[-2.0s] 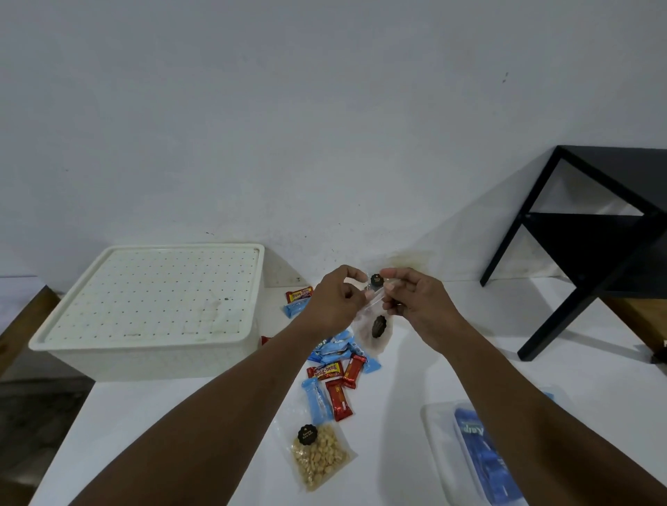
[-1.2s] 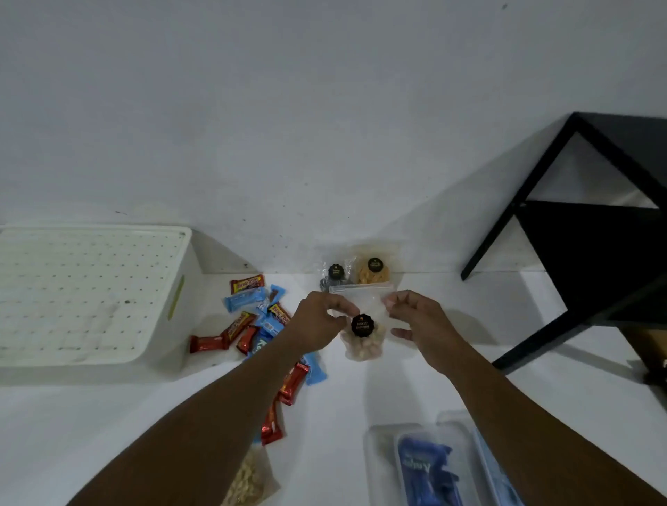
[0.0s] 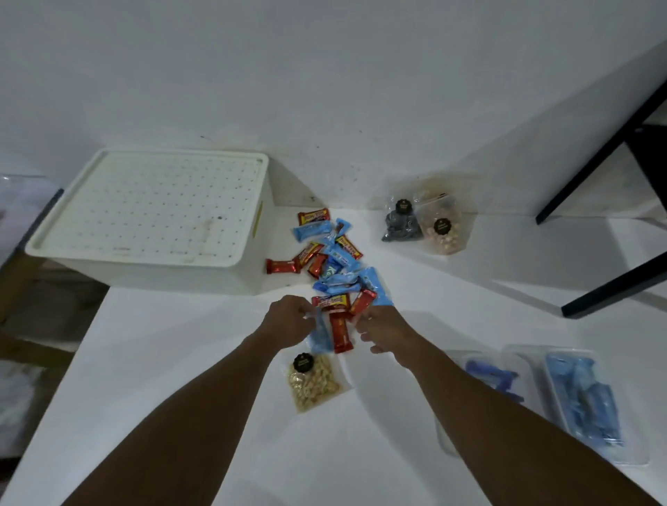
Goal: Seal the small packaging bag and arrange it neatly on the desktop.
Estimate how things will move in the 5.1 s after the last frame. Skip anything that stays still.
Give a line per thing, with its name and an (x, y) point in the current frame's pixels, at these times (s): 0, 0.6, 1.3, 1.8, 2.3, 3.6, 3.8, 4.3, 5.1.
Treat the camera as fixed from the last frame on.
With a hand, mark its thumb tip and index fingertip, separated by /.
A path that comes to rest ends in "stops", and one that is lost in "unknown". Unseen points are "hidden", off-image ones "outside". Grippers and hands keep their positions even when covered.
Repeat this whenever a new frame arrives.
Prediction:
clear bag of peanuts: (312, 378) (304, 360) (327, 268) (329, 264) (323, 257) (336, 263) (339, 261) (325, 265) (321, 279)
left hand: (311, 322)/(314, 320) (284, 323)/(266, 316) (302, 223)/(301, 231) (305, 207)/(308, 214) (297, 197)/(300, 202) (328, 214)/(327, 221) (312, 212)/(310, 220) (305, 206)/(309, 220) (332, 235)/(328, 251)
right hand: (358, 327)/(354, 327) (312, 363)/(312, 355) (343, 222)/(349, 233) (343, 198)/(343, 211) (346, 199)/(355, 207) (344, 209)/(343, 217) (354, 204)/(351, 215) (325, 212)/(332, 217) (346, 214)/(347, 219)

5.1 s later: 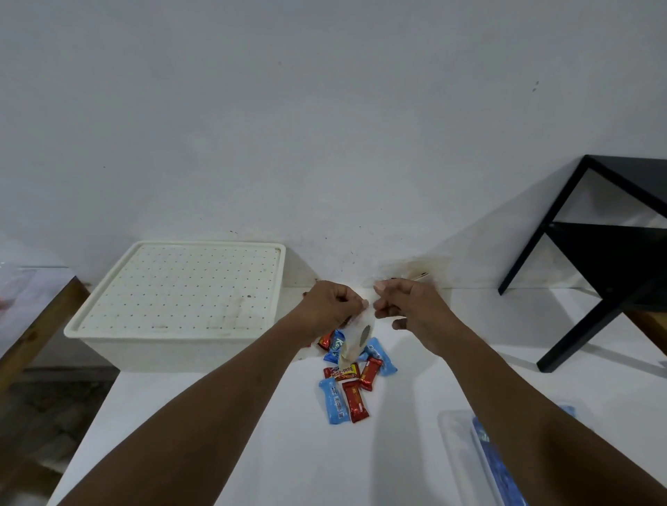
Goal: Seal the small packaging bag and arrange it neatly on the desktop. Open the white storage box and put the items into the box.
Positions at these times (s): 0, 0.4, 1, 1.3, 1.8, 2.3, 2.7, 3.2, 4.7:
clear bag of peanuts: (356, 338) (379, 339) (403, 342) (409, 331) (401, 309) stops
white perforated box lid: (188, 288) (188, 288) (188, 288) (188, 288) (188, 288) (188, 288) (188, 288) (188, 288) (193, 335)
left hand: (364, 301)/(363, 314) (371, 292)/(369, 307) (389, 326)/(396, 319) (400, 318)/(405, 317) (394, 293)/(393, 287) (365, 289)/(361, 284) (284, 299)/(279, 286) (195, 316)/(193, 303) (92, 402)/(51, 369)
right hand: (377, 285)/(374, 290) (385, 289)/(384, 281) (418, 291)/(423, 292) (431, 310)/(423, 306) (420, 293)/(413, 289) (392, 270)/(387, 268) (322, 285)/(316, 279) (257, 288)/(257, 282) (242, 353)/(257, 328)

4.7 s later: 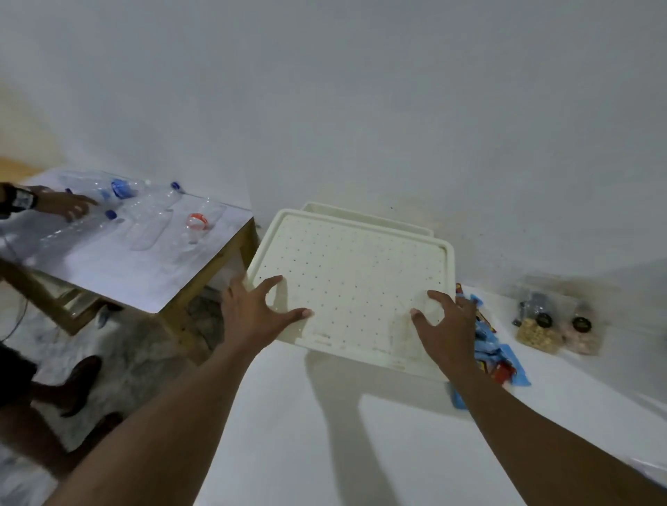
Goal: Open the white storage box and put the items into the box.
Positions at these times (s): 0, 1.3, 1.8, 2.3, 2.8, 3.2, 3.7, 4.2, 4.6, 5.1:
clear bag of pale pink snacks: (582, 330) (582, 330) (582, 330) (582, 330) (578, 334) (570, 342) (522, 281) (412, 246) (392, 267) (395, 264)
clear bag of peanuts: (541, 329) (541, 329) (541, 329) (541, 329) (545, 329) (540, 335) (489, 276) (375, 249) (372, 264) (371, 263)
white perforated box lid: (352, 287) (360, 378) stops
left hand: (311, 309)/(279, 277) (364, 436)/(346, 394) (477, 358)/(463, 327) (527, 324)/(526, 308) (541, 338)/(541, 324) (537, 341)/(547, 329) (483, 281)/(497, 268) (367, 251)/(380, 239) (357, 262)/(374, 252) (366, 261)/(374, 250)
right hand: (414, 312)/(428, 295) (464, 436)/(471, 419) (560, 375)/(567, 362) (603, 348)/(602, 341) (586, 330)/(585, 322) (582, 339)/(582, 332) (541, 279)/(540, 274) (422, 242)/(417, 234) (400, 264)/(394, 255) (399, 250)/(400, 246)

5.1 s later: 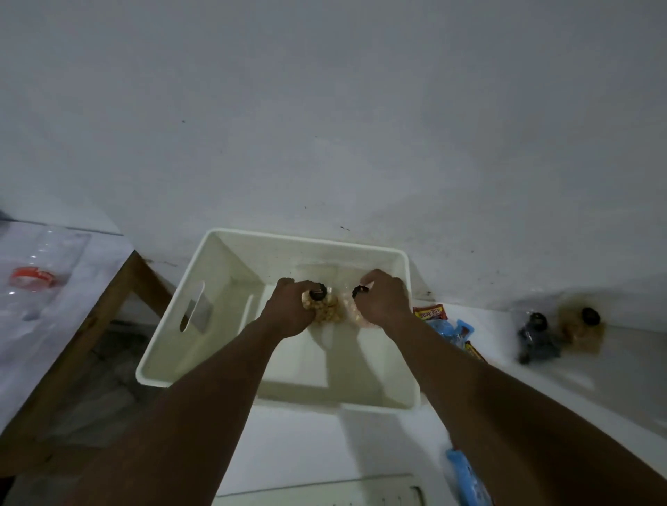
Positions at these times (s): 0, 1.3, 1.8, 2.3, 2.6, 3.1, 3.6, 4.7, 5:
clear bag of pale pink snacks: (356, 303) hidden (370, 306) (370, 306) (370, 306) hidden hidden hidden hidden
clear bag of dark snacks: (538, 339) (544, 337) (549, 341) (465, 308) (334, 305) (304, 326) (307, 329) (316, 334) (316, 334)
clear bag of orange snacks: (584, 328) (580, 329) (595, 335) (521, 293) (393, 282) (348, 322) (354, 327) (362, 328) (362, 328)
left hand: (315, 315)/(324, 291) (540, 351)/(539, 327) (539, 344)/(555, 328) (458, 315)/(471, 291) (325, 313)/(330, 285) (298, 330)/(305, 313) (306, 331)/(308, 309) (574, 430)/(571, 407) outside
right hand: (361, 292)/(361, 282) (594, 341)/(586, 326) (614, 344)/(608, 332) (546, 307)/(538, 294) (402, 296)/(398, 285) (357, 322)/(341, 320) (361, 313)/(360, 308) (638, 436)/(635, 432) outside

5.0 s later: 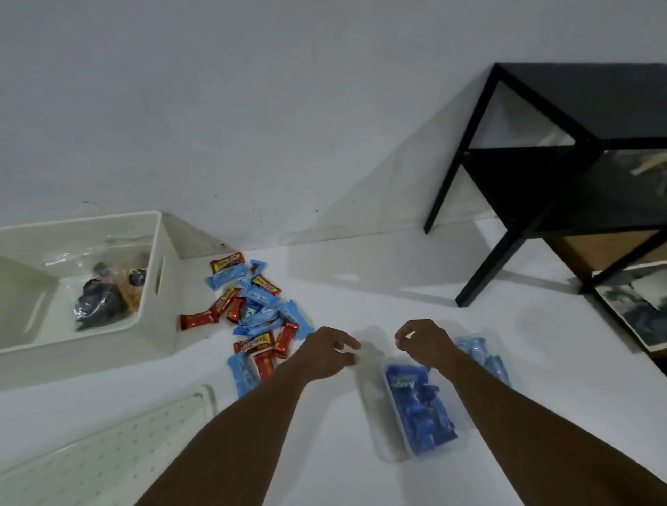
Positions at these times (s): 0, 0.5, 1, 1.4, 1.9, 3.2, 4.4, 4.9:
clear container of dark blue packets: (419, 407) (419, 407) (441, 369) (504, 378) (481, 360) outside (4, 317) (4, 317)
clear container of light blue packets: (483, 360) (483, 360) (483, 360) (483, 360) (473, 377) (16, 326) (45, 320) (45, 320)
left hand: (359, 359)/(359, 349) (395, 430)/(394, 411) (432, 395)/(425, 372) (508, 406)/(495, 382) (486, 383)/(470, 357) outside (210, 313)/(211, 294) (264, 355)/(244, 299)
right hand: (398, 345)/(397, 345) (438, 405)/(435, 406) (465, 373)/(460, 365) (531, 389)/(533, 379) (503, 358)/(505, 354) outside/(4, 278) (250, 332)/(260, 304) (274, 337)/(269, 311)

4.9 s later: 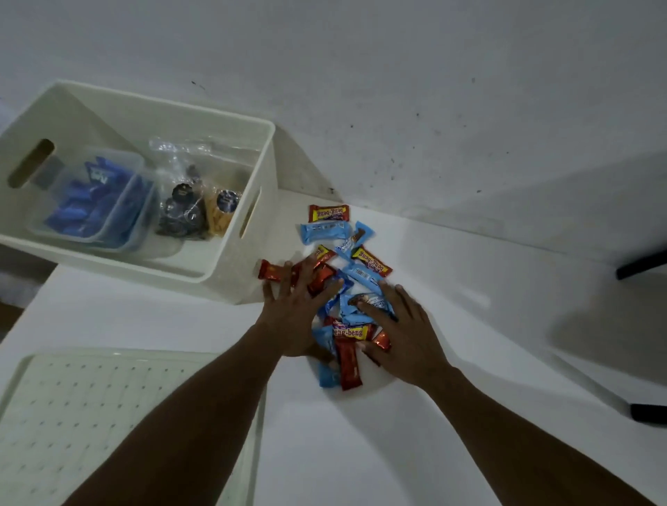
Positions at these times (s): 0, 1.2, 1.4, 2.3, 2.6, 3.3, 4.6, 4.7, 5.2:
large bunch of red and blue candy packets: (342, 308) (274, 189) (170, 169) (185, 254) stops
small bunch of blue and red candy packets: (329, 224) (329, 224) (329, 224) (329, 224) (329, 224) (344, 225) (346, 290) (343, 288) (324, 268)
small bunch of red candy packets: hidden (332, 286) (332, 286) (332, 286) (332, 286) (360, 269) (394, 333) (397, 333) (392, 312)
left hand: (338, 358)/(337, 276) (232, 214)/(238, 183) (139, 200)/(139, 170) (184, 219)/(198, 211) (287, 266)/(295, 256) (323, 238)/(335, 206) (368, 321)/(374, 289) (358, 315)/(366, 291) (344, 293)/(351, 270)
right hand: (357, 343)/(361, 303) (328, 207)/(323, 191) (214, 188)/(209, 167) (258, 237)/(262, 224) (337, 331)/(364, 305) (339, 269)/(367, 238) (387, 335)/(392, 320) (390, 336)/(393, 323) (389, 306)/(391, 294)

